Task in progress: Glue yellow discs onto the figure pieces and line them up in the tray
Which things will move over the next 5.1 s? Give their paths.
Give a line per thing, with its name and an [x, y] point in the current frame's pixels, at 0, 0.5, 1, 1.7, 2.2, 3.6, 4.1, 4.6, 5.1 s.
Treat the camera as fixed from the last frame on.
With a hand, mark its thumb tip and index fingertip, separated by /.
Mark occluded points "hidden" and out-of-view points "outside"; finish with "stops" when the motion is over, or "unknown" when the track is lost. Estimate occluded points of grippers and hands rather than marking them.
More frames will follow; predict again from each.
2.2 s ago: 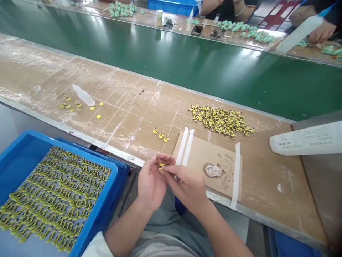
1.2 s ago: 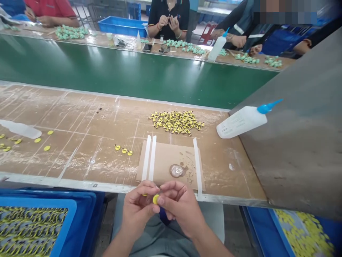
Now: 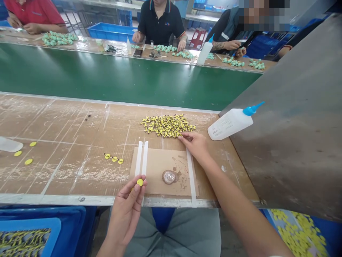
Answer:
yellow disc: [140, 183] [140, 181] [144, 180] [147, 176] [147, 176] [159, 184] [159, 184] [159, 186] [156, 185]
yellow disc: hidden hidden [136, 187] [140, 179] [140, 180] [149, 191] [147, 194] [147, 196] hidden
small yellow and black figure piece: [180, 136] [191, 135] [188, 144] [181, 163] [172, 174] [164, 183] [162, 184] [160, 185] [158, 185]
left hand: [140, 185]/[137, 176] [140, 184]/[137, 175] [146, 183]/[142, 173] [148, 177]/[145, 170] [148, 178]/[147, 170] [158, 185]/[158, 176] [158, 186]/[159, 177] [159, 187]/[158, 179] [157, 188]/[156, 180]
right hand: [180, 137]/[180, 134] [193, 137]/[190, 136] [191, 145]/[190, 147] [186, 164]/[186, 160] [177, 178]/[175, 175] [170, 186]/[172, 182] [168, 187]/[168, 184] [167, 190]/[168, 186] [164, 191]/[165, 186]

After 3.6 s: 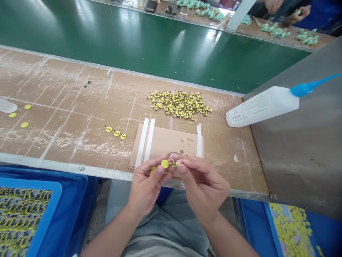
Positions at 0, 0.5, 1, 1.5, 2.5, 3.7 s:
yellow disc: [165, 164] [166, 165] [165, 166] [163, 166] [155, 170] [128, 153]
yellow disc: [153, 170] [151, 173] [150, 175] hidden hidden [104, 181]
small yellow and black figure piece: [173, 164] [170, 165] [168, 166] [164, 165] [157, 170] [133, 152]
left hand: [164, 165]/[165, 156] [164, 166]/[165, 157] [165, 168]/[165, 159] [162, 168]/[163, 160] [155, 176]/[154, 164] [119, 169]/[117, 154]
right hand: [180, 168]/[184, 165] [176, 169]/[178, 166] [174, 172]/[178, 169] [171, 172]/[173, 167] [162, 176]/[165, 172] [132, 152]/[136, 148]

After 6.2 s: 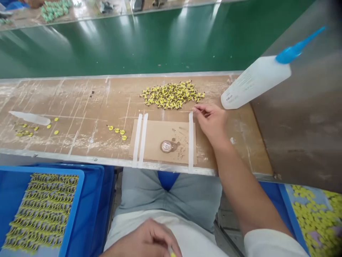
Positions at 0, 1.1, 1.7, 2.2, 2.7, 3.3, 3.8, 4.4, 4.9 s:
yellow disc: [173, 254] [145, 146] [146, 148] [146, 148] [153, 154] [153, 154] [153, 155] [152, 156] [145, 156]
small yellow and black figure piece: [193, 109] [168, 144] [170, 145] [165, 145] [160, 151] [154, 154] [154, 154] [153, 155] [145, 156]
left hand: outside [146, 150]/[143, 142] [145, 151]/[144, 144] [144, 150]/[144, 144] [150, 155]/[152, 148] [150, 155]/[154, 148] [151, 155]/[153, 148] [151, 156]/[153, 150] [144, 161]/[146, 151]
right hand: [196, 111]/[195, 108] [173, 148]/[168, 143] [175, 149]/[170, 144] [172, 150]/[164, 145] [164, 154]/[163, 150] [158, 156]/[156, 153] [158, 158]/[155, 154] [157, 159]/[152, 155] [151, 160]/[145, 157]

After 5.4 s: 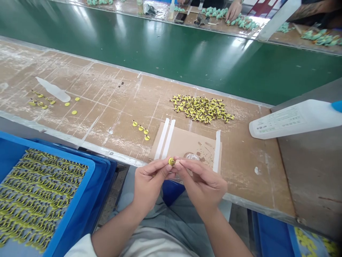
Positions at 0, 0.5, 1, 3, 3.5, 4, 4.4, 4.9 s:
yellow disc: [172, 161] [164, 161] [149, 145] stops
yellow disc: hidden hidden [129, 171] [185, 216] [180, 203] [174, 190] [170, 180] [168, 171]
small yellow and black figure piece: [173, 161] [166, 161] [151, 144] [147, 144] stops
small yellow and black figure piece: hidden hidden hidden [227, 123] [218, 137] [199, 155] stops
left hand: [172, 167]/[172, 158] [164, 165]/[163, 163] [126, 151]/[136, 149] [187, 222]/[188, 217] unknown
right hand: [178, 169]/[181, 164] [171, 166]/[172, 161] [154, 147]/[155, 144] [228, 125]/[229, 124] [222, 140]/[222, 137] [202, 162]/[206, 157] stops

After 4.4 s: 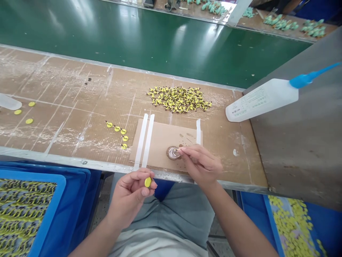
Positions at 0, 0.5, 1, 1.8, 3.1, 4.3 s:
yellow disc: [148, 182] [147, 172] [154, 166] [163, 167] [161, 168] [154, 166]
small yellow and black figure piece: [177, 151] [178, 150] [185, 156] [167, 167] [164, 169] [158, 166]
left hand: [151, 188]/[147, 176] [149, 177]/[146, 167] [154, 167]/[155, 160] [163, 170]/[161, 162] [163, 172]/[160, 163] [154, 176]/[154, 169]
right hand: [182, 155]/[183, 151] [183, 155]/[182, 151] [190, 159]/[196, 157] [174, 171]/[178, 169] [170, 173]/[172, 169] [163, 170]/[166, 167]

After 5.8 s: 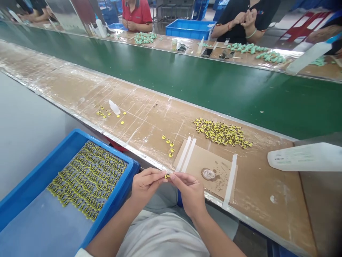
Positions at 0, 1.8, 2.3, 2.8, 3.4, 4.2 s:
yellow disc: [172, 150] [172, 150] [172, 150] [171, 149] [128, 185] [73, 217]
yellow disc: [170, 156] [170, 156] [170, 156] hidden hidden [117, 186]
yellow disc: [167, 176] [67, 212] hidden hidden hidden hidden
small yellow and black figure piece: [173, 149] [173, 149] [173, 149] [171, 149] [128, 184] [72, 217]
small yellow and black figure piece: [171, 155] [171, 155] [171, 155] hidden hidden [116, 186]
small yellow and black figure piece: [168, 176] [67, 212] hidden hidden hidden hidden
left hand: [164, 181]/[169, 175] [65, 212]/[65, 212] unknown
right hand: [171, 177]/[172, 174] [155, 165]/[162, 158] [168, 156]/[177, 146] [168, 152]/[169, 151] [120, 187]/[124, 184] [106, 192]/[113, 188]

